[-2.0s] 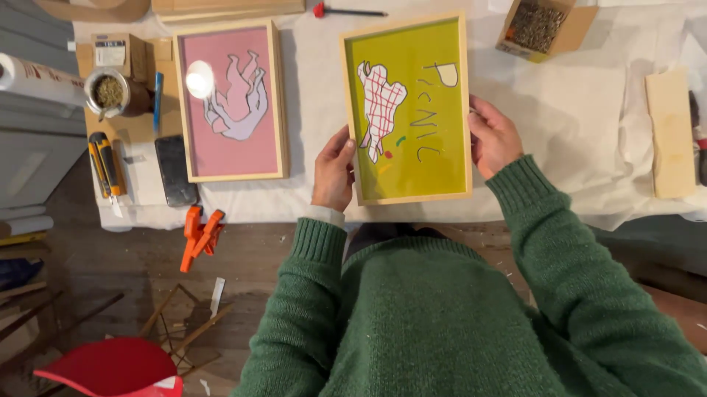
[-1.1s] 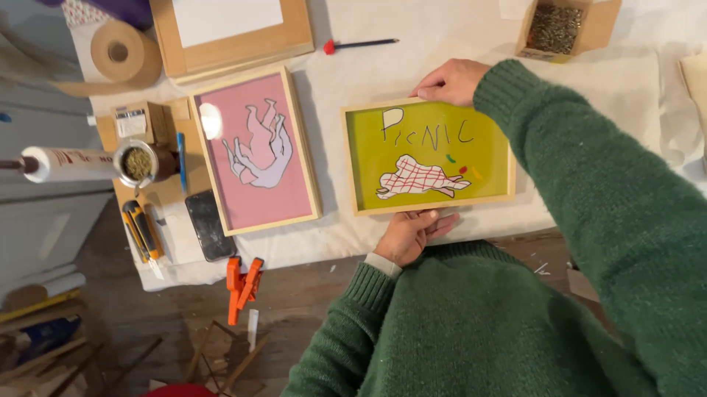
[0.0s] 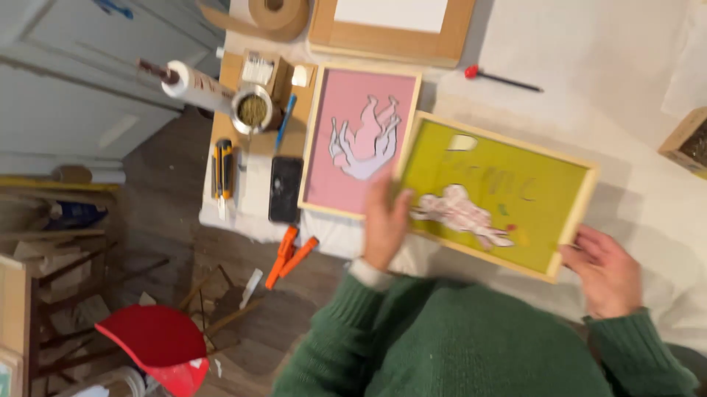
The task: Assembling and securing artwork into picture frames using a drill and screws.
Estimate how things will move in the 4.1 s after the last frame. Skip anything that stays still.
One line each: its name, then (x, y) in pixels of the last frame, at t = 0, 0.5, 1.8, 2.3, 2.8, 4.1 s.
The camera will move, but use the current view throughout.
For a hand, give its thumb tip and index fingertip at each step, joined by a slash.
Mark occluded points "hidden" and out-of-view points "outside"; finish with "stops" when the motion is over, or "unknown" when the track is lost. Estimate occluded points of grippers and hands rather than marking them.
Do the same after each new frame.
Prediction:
wooden frame with green PICNIC artwork: (494, 196) (362, 153) (412, 126) stops
wooden frame with orange artwork of pink figures: hidden hidden outside outside (697, 206) (661, 198)
left hand: (405, 196)/(389, 178) (300, 157)/(288, 149) outside outside (527, 170)/(531, 161) (523, 199)/(523, 193)
right hand: (566, 252)/(572, 228) (435, 184)/(437, 166) unknown

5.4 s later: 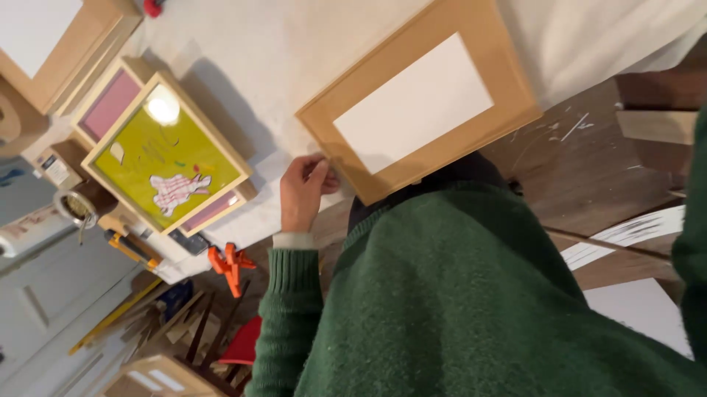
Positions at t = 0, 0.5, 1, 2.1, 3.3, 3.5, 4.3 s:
wooden frame with orange artwork of pink figures: (415, 104) (435, 51) (420, 62) (402, 70) (395, 73) (395, 69) (420, 80)
pale wooden sanding block: hidden hidden hidden (520, 125) (379, 148) (535, 112) (564, 8)
left hand: (323, 162)/(324, 159) (332, 121)/(333, 130) (325, 119)/(326, 128) (337, 71)/(335, 98) (332, 68)/(330, 96) (332, 67)/(330, 96) (340, 156)/(318, 132)

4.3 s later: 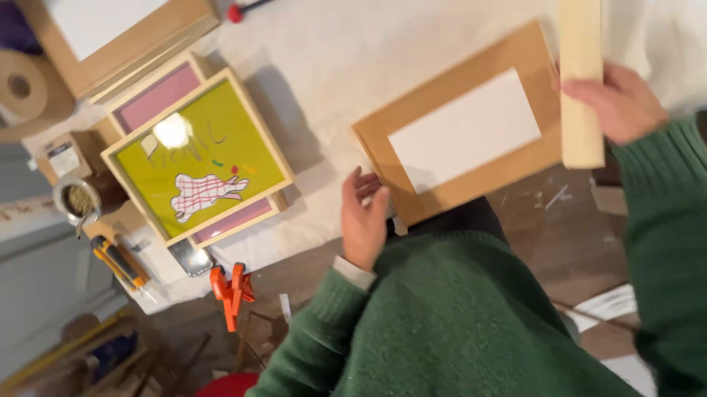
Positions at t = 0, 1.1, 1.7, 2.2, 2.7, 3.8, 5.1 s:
wooden frame with orange artwork of pink figures: (462, 129) (427, 153) (420, 149) (425, 145) (425, 150) (431, 172) (359, 176)
pale wooden sanding block: (581, 79) (575, 215) (514, 172) (529, 169) (512, 179) (651, 117) (589, 50)
left hand: (384, 192)/(362, 170) (389, 105)/(383, 70) (399, 103)/(391, 63) (400, 95)/(393, 59) (404, 95)/(395, 61) (380, 126)/(364, 89) (249, 233)/(263, 206)
right hand: (572, 85)/(563, 73) (540, 234)/(536, 218) (508, 198)/(496, 174) (527, 201)/(521, 176) (511, 198)/(506, 191) (644, 160)/(659, 133) (476, 205)/(481, 180)

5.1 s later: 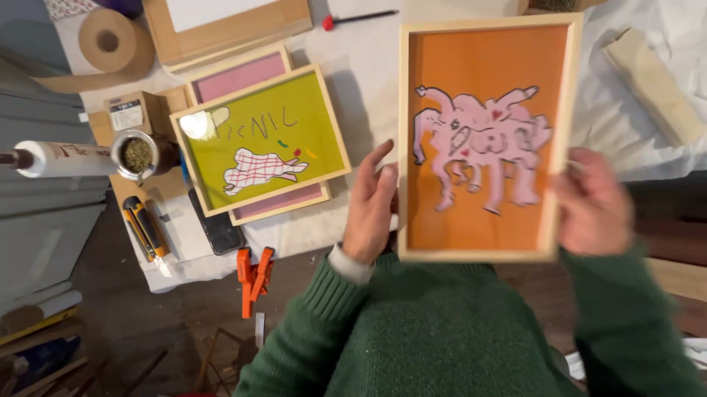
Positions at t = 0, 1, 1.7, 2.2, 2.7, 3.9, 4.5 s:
wooden frame with orange artwork of pink figures: (484, 141) (495, 131) outside (508, 77) (510, 68) outside (492, 38)
left hand: (386, 172)/(393, 154) (384, 148)/(392, 125) (434, 61)/(442, 35) (444, 93)/(447, 119) (436, 95)/(442, 121) (425, 69)/(429, 33) (415, 55)/(423, 61)
right hand: (565, 183)/(570, 165) (582, 110)/(563, 96) outside (583, 25)/(579, 56) (601, 22)/(588, 53) outside outside

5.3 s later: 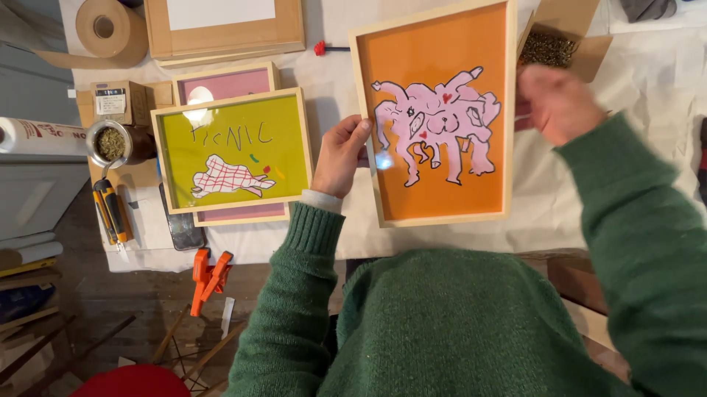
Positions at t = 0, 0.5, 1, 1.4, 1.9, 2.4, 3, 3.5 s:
wooden frame with orange artwork of pink figures: (437, 114) (481, 161) (442, 35) (440, 51) (499, 110) (450, 136) (416, 152) (420, 150)
left hand: (367, 123)/(378, 128) (373, 136)/(385, 135) (335, 149)/(352, 146) (363, 179)/(376, 180) (290, 114)/(291, 85) (365, 132)/(371, 110) (355, 202)/(360, 178) (374, 206)/(369, 184)
right hand: (529, 72)/(507, 82) (499, 77)/(505, 84) (460, 143)/(461, 129) (437, 148)/(430, 129) (575, 22)/(563, 17) (452, 101)/(464, 91) (425, 222)/(409, 202) (468, 214)/(484, 176)

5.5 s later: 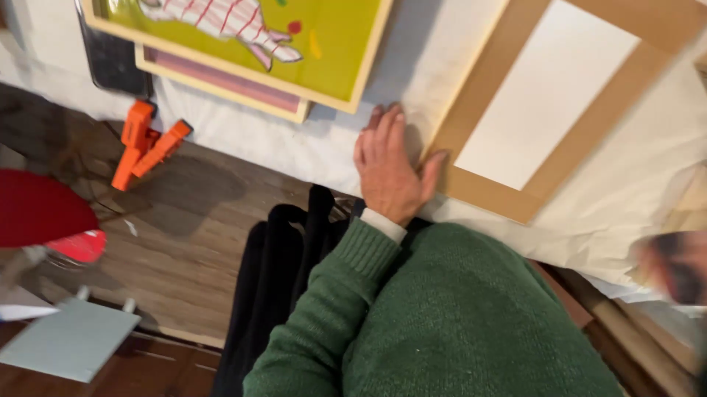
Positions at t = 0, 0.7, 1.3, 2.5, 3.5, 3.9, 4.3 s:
wooden frame with orange artwork of pink figures: (549, 97) (488, 87) (489, 77) (488, 76) (484, 74) (502, 81) (532, 100)
orange and black cordless drill: (680, 268) (463, 227) (456, 218) (457, 213) (465, 221) (481, 220) (628, 276)
left hand: (441, 154)/(396, 116) (420, 139)/(376, 104) (418, 135)/(379, 100) (422, 130)/(382, 100) (422, 131)/(386, 99) (424, 143)/(394, 102) (448, 156)/(436, 119)
right hand: (637, 231)/(656, 203) (463, 237)/(463, 203) (449, 239)/(452, 199) (438, 231)/(454, 201) (459, 242)/(469, 209) (466, 244)/(473, 211) (584, 287)/(600, 270)

